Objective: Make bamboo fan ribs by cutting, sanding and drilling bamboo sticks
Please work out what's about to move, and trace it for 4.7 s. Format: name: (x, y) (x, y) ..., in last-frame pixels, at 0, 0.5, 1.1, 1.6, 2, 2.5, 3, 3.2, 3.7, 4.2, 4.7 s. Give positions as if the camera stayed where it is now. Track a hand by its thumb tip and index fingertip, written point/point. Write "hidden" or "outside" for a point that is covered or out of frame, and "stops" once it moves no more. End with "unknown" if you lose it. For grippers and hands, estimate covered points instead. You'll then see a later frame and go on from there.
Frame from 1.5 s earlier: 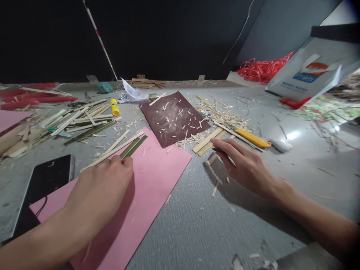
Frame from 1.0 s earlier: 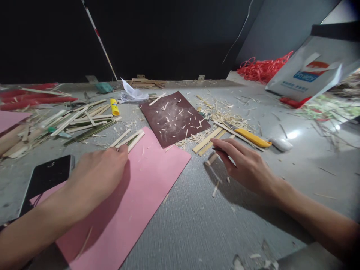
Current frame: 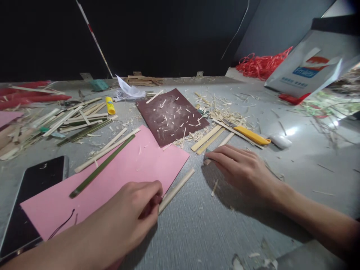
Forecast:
short bamboo strip, green outside and pale inside: (170, 197) (179, 198) (187, 201) (189, 202) stops
small sandpaper piece, brown with green backing: hidden (199, 165) (202, 165) (202, 174) (194, 170) (192, 180) (196, 166) (197, 164) (194, 164) (197, 160) (201, 160)
left hand: (158, 201)/(156, 214) (164, 224)/(174, 218) (172, 254)/(183, 219) unknown
right hand: (218, 161)/(207, 157) (215, 172)/(203, 172) (215, 172)/(204, 172) (209, 184)/(206, 188) (206, 181)/(195, 180) (202, 199)/(197, 197) (205, 177)/(198, 175) (203, 182)/(199, 181) (206, 170)/(196, 171) (207, 165)/(197, 166) (198, 175)/(201, 177)

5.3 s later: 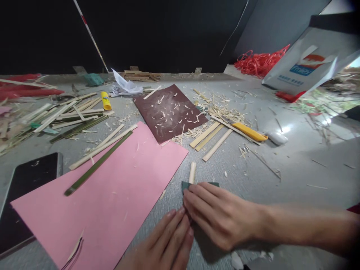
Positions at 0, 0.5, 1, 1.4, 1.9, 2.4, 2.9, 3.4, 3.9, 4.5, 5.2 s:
short bamboo strip, green outside and pale inside: (192, 178) (189, 198) stops
small sandpaper piece, brown with green backing: (192, 187) (191, 170) (192, 170) (191, 180) (196, 161) (194, 168) (199, 158) (203, 155) (204, 152) (204, 150) (200, 146)
right hand: (195, 211)/(191, 205) (206, 179)/(193, 176) (203, 188)/(197, 187) (205, 194)/(195, 189) (204, 176)/(195, 171) (210, 182)/(196, 176) (208, 168)/(194, 169) (210, 165)/(196, 164) (206, 165)/(195, 166) (209, 160)/(202, 154) (212, 158)/(201, 157)

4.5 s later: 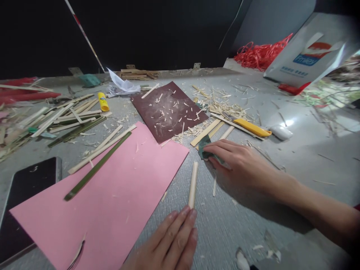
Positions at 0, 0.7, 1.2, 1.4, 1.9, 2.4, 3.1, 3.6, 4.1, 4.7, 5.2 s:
short bamboo strip, green outside and pale inside: (191, 200) (192, 200) (191, 200) (192, 201) (191, 201) (191, 200) (191, 200) (191, 199) (192, 200) (192, 175) (193, 171)
small sandpaper piece, brown with green backing: (205, 149) (201, 145) (203, 148) (203, 147) (200, 157) (207, 156) (197, 164) (191, 168) (191, 170) (187, 191) (188, 188)
right hand: (211, 159)/(203, 153) (214, 156)/(202, 156) (212, 147)/(210, 140) (213, 143)/(216, 141) (209, 154)/(212, 147) (211, 162)/(208, 157) (207, 166)/(198, 163) (206, 174)/(196, 175) (206, 171)/(194, 171) (198, 197)/(188, 194) (201, 190)/(188, 184)

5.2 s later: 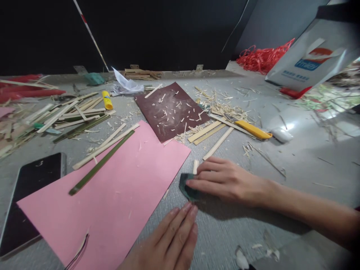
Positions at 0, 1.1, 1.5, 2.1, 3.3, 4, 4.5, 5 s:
short bamboo strip, green outside and pale inside: (195, 170) (194, 172) (192, 199) stops
small sandpaper piece, brown with green backing: (190, 186) (188, 190) (191, 183) (194, 171) (191, 177) (192, 171) (193, 168) (196, 163)
right hand: (203, 188)/(190, 182) (201, 189)/(188, 187) (203, 181)/(190, 181) (206, 168)/(191, 171) (202, 180)/(189, 178) (203, 168)/(188, 169) (205, 165)/(189, 168) (208, 160)/(192, 165)

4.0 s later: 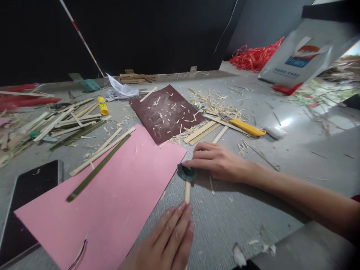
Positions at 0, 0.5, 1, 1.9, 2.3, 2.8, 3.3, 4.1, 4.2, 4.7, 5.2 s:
small sandpaper piece, brown with green backing: (187, 172) (187, 168) (191, 163) (187, 165) (185, 183) (186, 183) (193, 150) (191, 160) (191, 160) (192, 154) (201, 151)
left hand: (183, 248)/(191, 226) (181, 248)/(191, 230) (181, 246)/(190, 230) stops
right hand: (197, 168)/(183, 169) (199, 165)/(184, 168) (202, 160)/(187, 165) (198, 170)/(194, 174) (197, 194)/(199, 195) (200, 185)/(195, 188) (210, 158)/(195, 160) (197, 187)/(192, 189) (199, 187)/(192, 189) (202, 158)/(195, 158) (202, 156)/(203, 147)

